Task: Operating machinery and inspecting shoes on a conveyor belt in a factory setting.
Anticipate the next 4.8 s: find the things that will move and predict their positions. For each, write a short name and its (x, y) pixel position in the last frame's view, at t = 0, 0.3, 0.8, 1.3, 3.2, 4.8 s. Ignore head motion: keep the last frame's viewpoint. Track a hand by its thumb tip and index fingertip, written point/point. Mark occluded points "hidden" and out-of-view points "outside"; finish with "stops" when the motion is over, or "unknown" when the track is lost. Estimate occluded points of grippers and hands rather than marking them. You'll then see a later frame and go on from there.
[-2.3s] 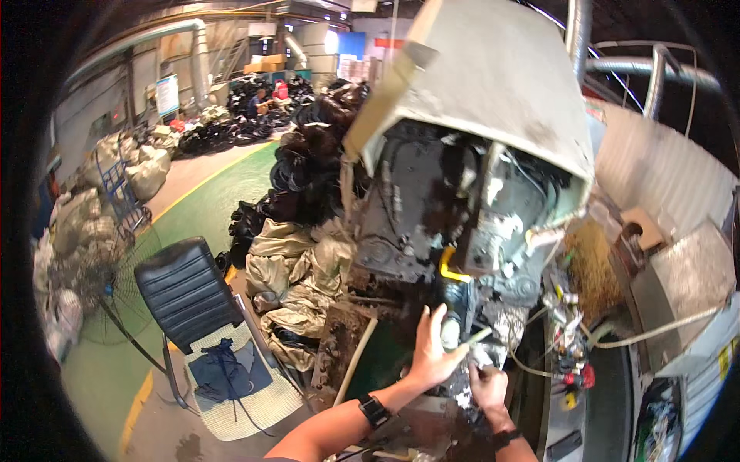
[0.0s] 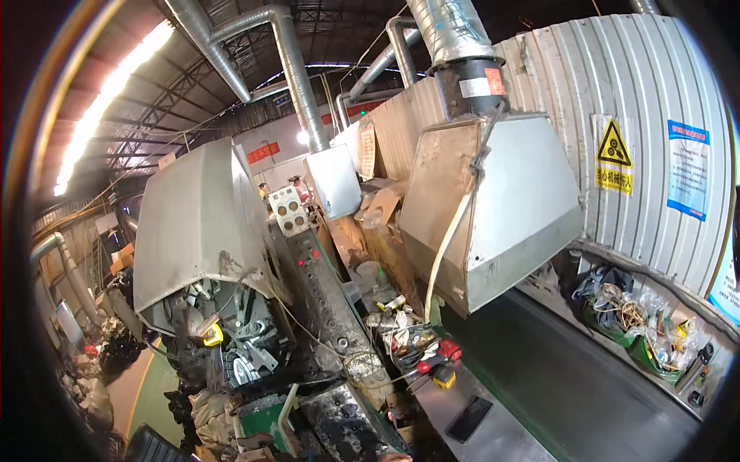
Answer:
left hand: (418, 457)/(420, 454) (427, 442)/(430, 440) (442, 408)/(443, 397) (436, 418)/(440, 400) (420, 423)/(430, 397) (442, 418)/(454, 393)
right hand: outside outside outside/(545, 447) outside outside outside

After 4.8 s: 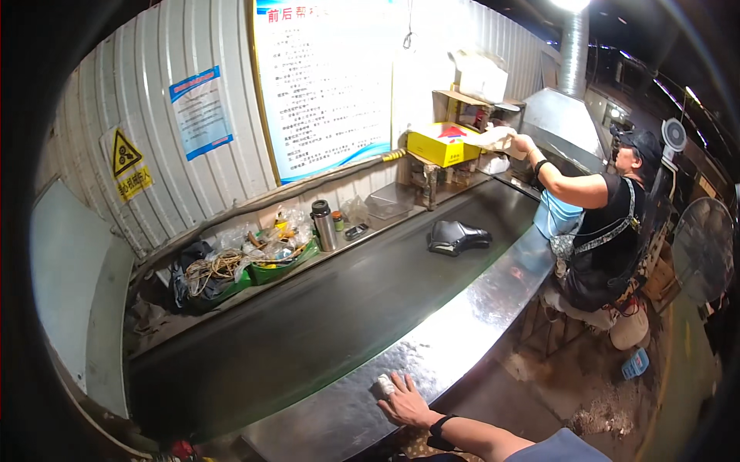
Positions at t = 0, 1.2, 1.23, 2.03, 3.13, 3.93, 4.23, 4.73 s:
black leather ankle boot: (456, 238) (456, 238) (456, 238) (456, 238) (467, 227) (441, 307) (422, 331) (395, 367)
left hand: outside outside outside outside (289, 427)/(283, 444) (439, 332)/(419, 311) (425, 369)/(400, 349) (385, 402)/(343, 375)
right hand: (380, 403)/(384, 382) (367, 386)/(369, 365) (367, 386)/(370, 365) (377, 374)/(378, 355) (493, 227)/(495, 231) (432, 306)/(415, 266) (436, 371)/(411, 308) (401, 402)/(376, 357)

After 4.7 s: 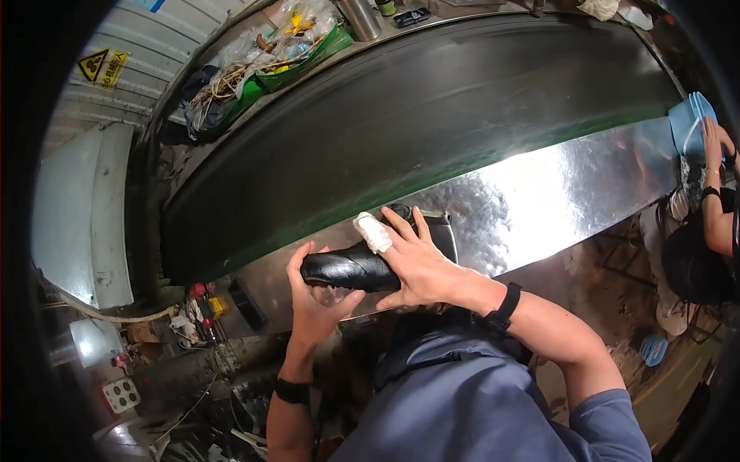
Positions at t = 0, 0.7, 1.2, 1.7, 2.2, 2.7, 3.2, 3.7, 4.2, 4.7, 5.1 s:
black leather ankle boot: (376, 261) (374, 264) (371, 264) (373, 265) (374, 265) (377, 259) (401, 258) (551, 89) (622, 76) stops
left hand: (358, 295)/(313, 244) (346, 283)/(310, 253) (345, 286)/(314, 256) (349, 283)/(317, 257) (351, 281)/(315, 254) (354, 281)/(317, 248) (382, 295)/(348, 254) (355, 291)/(335, 266) (352, 299)/(341, 285) (356, 300)/(348, 281) (257, 315)/(253, 308)
right hand: (383, 299)/(364, 226) (395, 284)/(360, 231) (392, 286)/(361, 230) (396, 288)/(366, 234) (397, 287)/(366, 234) (397, 283)/(371, 223) (365, 310)/(359, 237) (601, 45)/(609, 43) (473, 145)/(471, 142) (439, 224)/(432, 193) (440, 241)/(455, 207)

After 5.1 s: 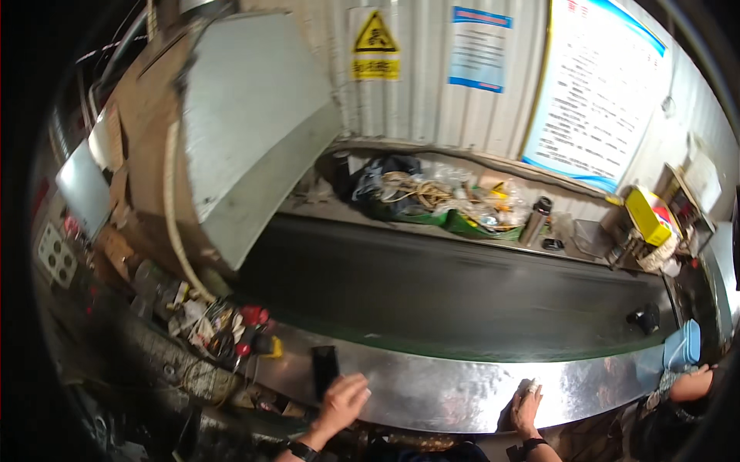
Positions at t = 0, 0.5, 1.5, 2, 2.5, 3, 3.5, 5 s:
left hand: (369, 393)/(365, 384) (308, 397)/(298, 380) (309, 400)/(302, 357) (308, 398)/(303, 356) (311, 392)/(306, 355) (310, 392)/(305, 353) (307, 402)/(297, 365) (307, 396)/(298, 360)
right hand: (515, 398)/(534, 379) (506, 399)/(523, 384) (504, 393)/(512, 381) (506, 395)/(523, 385) (502, 388)/(516, 376) (502, 391)/(515, 378) (495, 395)/(508, 383) (497, 395)/(509, 381)

